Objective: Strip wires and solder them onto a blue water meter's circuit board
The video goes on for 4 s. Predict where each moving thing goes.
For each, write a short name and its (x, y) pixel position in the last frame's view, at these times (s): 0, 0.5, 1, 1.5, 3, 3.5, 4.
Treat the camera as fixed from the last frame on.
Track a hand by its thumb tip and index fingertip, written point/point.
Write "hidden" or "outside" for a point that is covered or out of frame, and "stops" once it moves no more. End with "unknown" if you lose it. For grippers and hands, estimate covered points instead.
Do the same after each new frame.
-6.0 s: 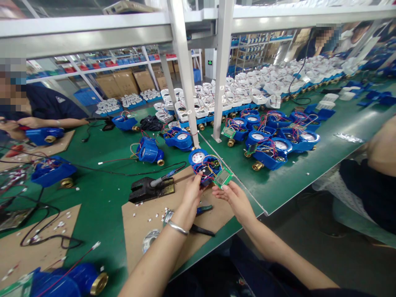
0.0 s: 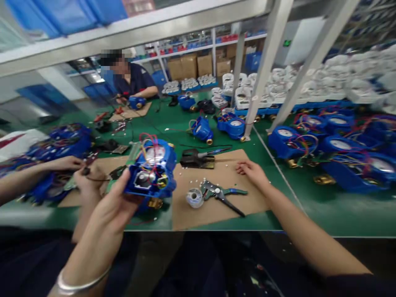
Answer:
blue water meter with wired green circuit board: hidden (173, 222) (168, 232) (167, 229) (120, 232) (130, 224) (130, 221)
right hand: (241, 165)/(238, 164) (222, 175)/(219, 174) (168, 183)/(162, 186) (164, 189)/(161, 192) unknown

